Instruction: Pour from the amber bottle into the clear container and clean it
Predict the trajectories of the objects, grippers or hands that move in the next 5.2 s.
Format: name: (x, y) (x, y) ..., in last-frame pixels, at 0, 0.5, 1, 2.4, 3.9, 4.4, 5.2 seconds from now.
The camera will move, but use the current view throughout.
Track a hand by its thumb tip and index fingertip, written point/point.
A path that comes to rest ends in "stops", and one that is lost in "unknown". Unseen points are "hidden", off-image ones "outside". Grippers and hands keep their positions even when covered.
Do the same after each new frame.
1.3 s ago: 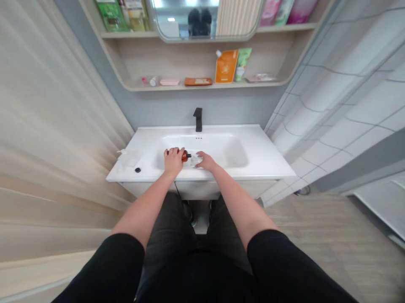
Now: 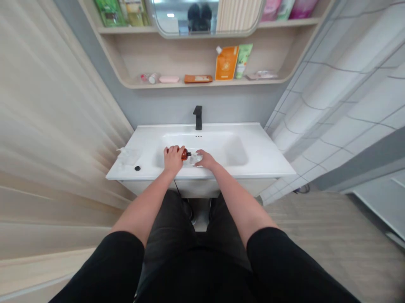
clear square container: (196, 158) (196, 159) (196, 158) (196, 158) hidden (243, 156) (200, 155)
left hand: (181, 156)/(185, 147) (181, 156)/(185, 147) (181, 156)/(186, 147) (181, 156)/(186, 147) (188, 161)/(183, 152) (189, 160)/(181, 150) (184, 156)/(177, 145)

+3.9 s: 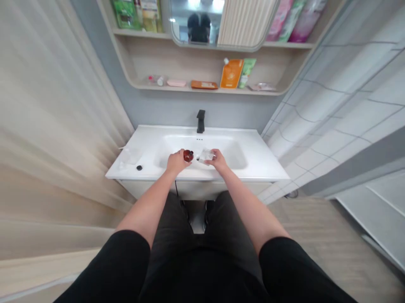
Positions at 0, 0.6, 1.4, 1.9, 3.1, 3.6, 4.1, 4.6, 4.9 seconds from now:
amber bottle: (187, 157) (187, 155) (180, 152) (185, 155) stops
clear square container: hidden (244, 160) (202, 157) (202, 159) stops
left hand: (190, 162)/(184, 154) (190, 162)/(183, 152) (186, 158)/(180, 146) (187, 161)/(186, 147) (187, 160)/(192, 150) stops

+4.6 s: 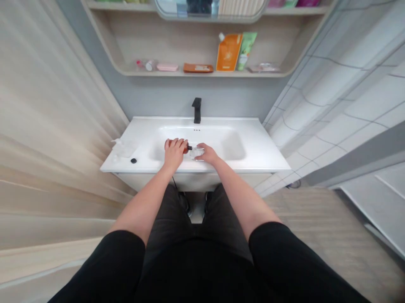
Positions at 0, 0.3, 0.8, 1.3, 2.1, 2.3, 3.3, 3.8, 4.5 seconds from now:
clear square container: (196, 152) (197, 153) (197, 153) (197, 152) (197, 152) (197, 152) (230, 141) (263, 153) (249, 154)
left hand: (183, 150)/(189, 141) (183, 150)/(189, 141) (183, 150)/(190, 140) (182, 150)/(190, 141) (183, 150)/(190, 141) (182, 150)/(189, 141) (186, 154)/(180, 142) (185, 153)/(178, 141) (185, 150)/(177, 139)
right hand: (195, 159)/(196, 148) (195, 159)/(197, 148) (195, 159)/(196, 148) (195, 159)/(197, 148) (195, 159)/(196, 148) (195, 159)/(196, 148) (229, 145)/(236, 135) (261, 151)/(273, 148) (242, 153)/(251, 143)

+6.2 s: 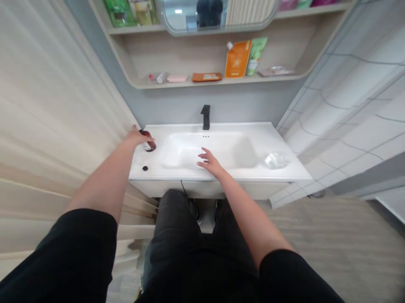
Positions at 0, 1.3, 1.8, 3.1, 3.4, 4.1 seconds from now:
clear square container: (275, 161) (275, 161) hidden (197, 193) (205, 187) (208, 189)
white pump cap: hidden (113, 190) (156, 180) (192, 183) (199, 180) (202, 183)
left hand: (152, 136)/(140, 130) (116, 195)/(117, 196) (154, 186)/(156, 186) (191, 178)/(183, 182) (199, 181)/(195, 182) (202, 186)/(205, 179)
right hand: (196, 163)/(200, 148) (226, 167)/(225, 164) unknown

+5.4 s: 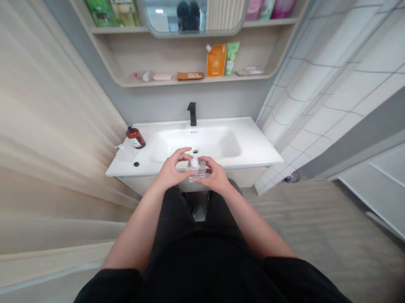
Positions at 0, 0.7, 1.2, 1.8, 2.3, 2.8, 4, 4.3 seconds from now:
clear square container: (197, 170) (199, 171) (252, 140) (251, 135) stops
clear square container: (128, 153) (128, 153) (128, 153) (128, 153) (126, 150) hidden (193, 155) (193, 154)
white pump cap: (194, 162) (196, 165) (257, 135) (255, 131) (254, 127) stops
white pump cap: (120, 147) (120, 147) (120, 147) (120, 147) (118, 147) hidden (192, 149) (192, 149)
left hand: (195, 171)/(191, 149) (197, 168)/(193, 155) (179, 160)/(176, 155) (178, 159)/(176, 156) (136, 149)/(127, 147) unknown
right hand: (191, 180)/(196, 160) (194, 180)/(198, 162) (243, 142)/(257, 137) (249, 128)/(260, 126) (205, 152)/(206, 153) (204, 152)/(206, 153) (189, 163)/(192, 152) (190, 163)/(192, 152)

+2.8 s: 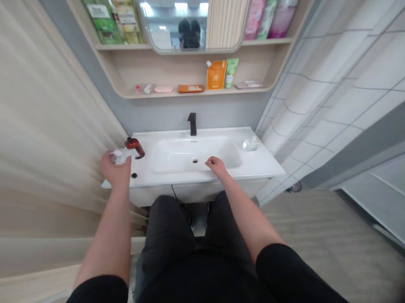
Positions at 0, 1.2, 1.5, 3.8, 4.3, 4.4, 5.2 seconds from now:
amber bottle: (135, 148) (135, 148) (135, 148) (135, 148) (135, 146) (136, 145) (185, 155)
clear square container: hidden (193, 167) (193, 166) (197, 161) (198, 162) (198, 161) (202, 159)
white pump cap: hidden (192, 161) (192, 161) (107, 181) hidden hidden hidden
right hand: (205, 163)/(207, 164) (189, 175)/(192, 163) (190, 175)/(192, 163) (192, 167)/(199, 157) (193, 167)/(199, 158) (193, 167)/(199, 157) (196, 164)/(202, 156)

